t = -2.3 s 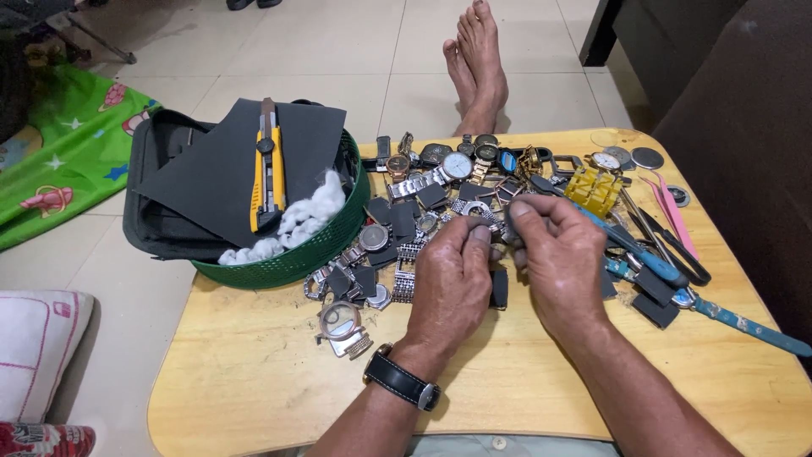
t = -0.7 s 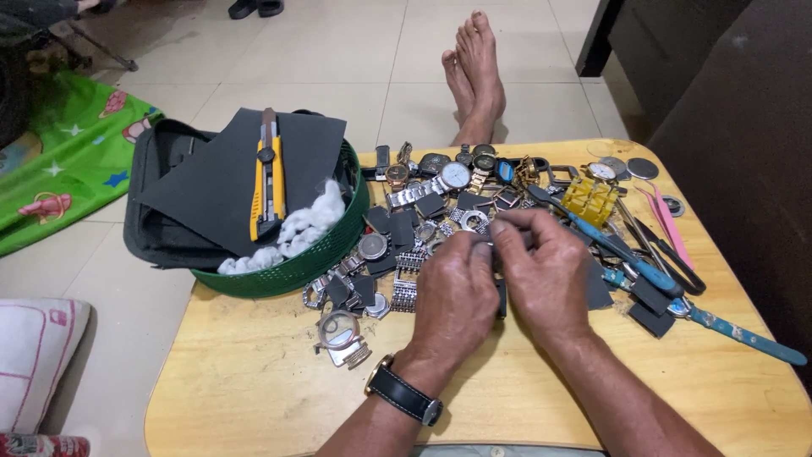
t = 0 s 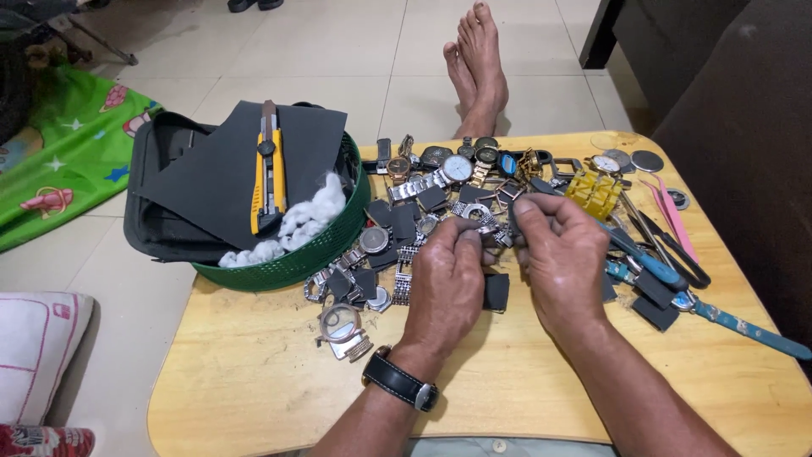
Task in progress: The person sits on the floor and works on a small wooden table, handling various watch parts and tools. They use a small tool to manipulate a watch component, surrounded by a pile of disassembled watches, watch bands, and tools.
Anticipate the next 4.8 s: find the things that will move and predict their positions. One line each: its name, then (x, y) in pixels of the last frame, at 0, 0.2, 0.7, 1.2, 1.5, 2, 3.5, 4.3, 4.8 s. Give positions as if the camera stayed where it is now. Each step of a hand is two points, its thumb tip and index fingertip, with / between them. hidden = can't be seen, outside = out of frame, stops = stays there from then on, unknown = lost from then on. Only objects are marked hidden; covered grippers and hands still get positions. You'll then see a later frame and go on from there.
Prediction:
small dark sandpaper piece: (513, 221) (494, 237) (500, 232) (496, 234) (498, 236) (495, 240) (524, 223) hidden hidden
folded dark sandpaper piece: (496, 291) (496, 291) (496, 291) (496, 291) (496, 291) (496, 291) (496, 291) (506, 245) (504, 236)
right hand: (524, 204)/(524, 199) (495, 218)/(497, 210) (508, 213)/(511, 209) (502, 215)/(503, 211) (513, 216)/(512, 212) (501, 219)/(501, 215) (542, 192)/(539, 191) (509, 217)/(515, 213) (513, 210)/(518, 204)

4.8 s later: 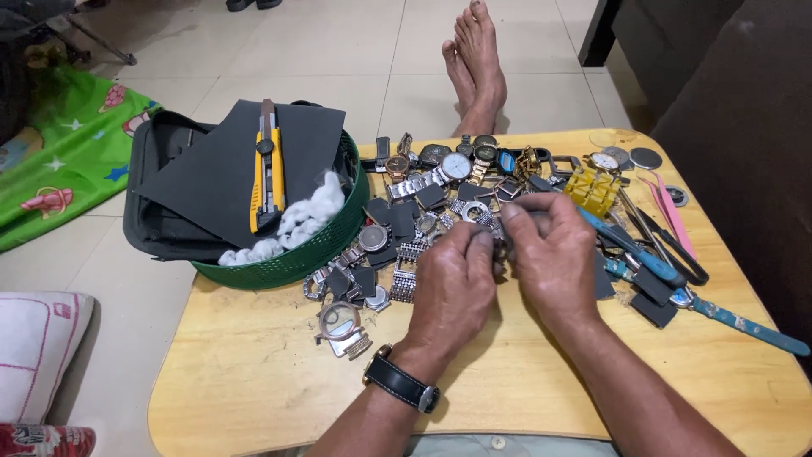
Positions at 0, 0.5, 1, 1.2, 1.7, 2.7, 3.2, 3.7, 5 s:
small silver metal watch: (496, 239) (488, 240) (494, 249) (492, 250) (482, 234) (475, 230) (483, 233) stops
folded dark sandpaper piece: (504, 234) (493, 244) (499, 252) (497, 252) (493, 251) hidden hidden hidden hidden
small dark sandpaper square: (475, 192) (475, 192) (475, 192) (475, 192) (475, 192) (482, 202) (489, 232) stops
left hand: (477, 239)/(495, 241) (472, 236)/(491, 240) (475, 244)/(490, 249) (475, 242)/(489, 245) (464, 232)/(478, 236) (456, 229)/(476, 233) (467, 231)/(481, 237) (468, 238)/(486, 237) (470, 240)/(489, 243)
right hand: (512, 207)/(517, 202) (499, 223)/(497, 219) (502, 226)/(501, 216) (502, 228)/(500, 219) (498, 236)/(500, 217) (491, 200)/(487, 194) (490, 226)/(494, 214) (489, 225)/(493, 210) (498, 221)/(493, 209)

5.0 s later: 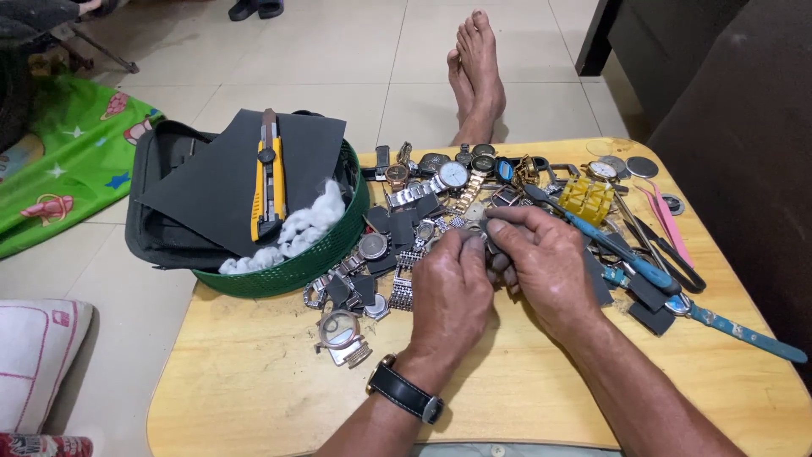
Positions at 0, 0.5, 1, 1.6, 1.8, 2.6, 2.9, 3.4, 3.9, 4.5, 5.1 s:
small dark sandpaper square: (490, 239) (490, 241) (489, 238) (499, 223) (492, 233) (489, 246) (492, 239) (489, 238) (499, 227) stops
right hand: (497, 223)/(492, 211) (491, 231)/(491, 216) (494, 220)/(498, 204) (513, 210)/(524, 206) (495, 219)/(511, 220) (489, 228)/(493, 220) (494, 220)/(488, 213) (493, 224)/(491, 212) (507, 207)/(510, 209) (498, 213)/(501, 214) (504, 217)/(514, 205)

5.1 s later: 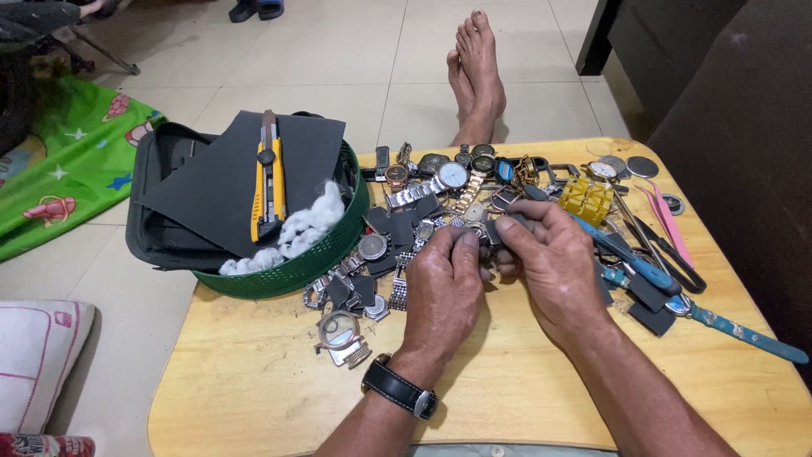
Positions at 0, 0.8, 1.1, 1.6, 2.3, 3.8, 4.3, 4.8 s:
right hand: (502, 218)/(512, 206) (493, 223)/(502, 217) (503, 219)/(513, 214) (495, 224)/(495, 222) (496, 212)/(501, 211) (485, 216)/(483, 214) (484, 220)/(485, 214) (483, 216)/(478, 212)

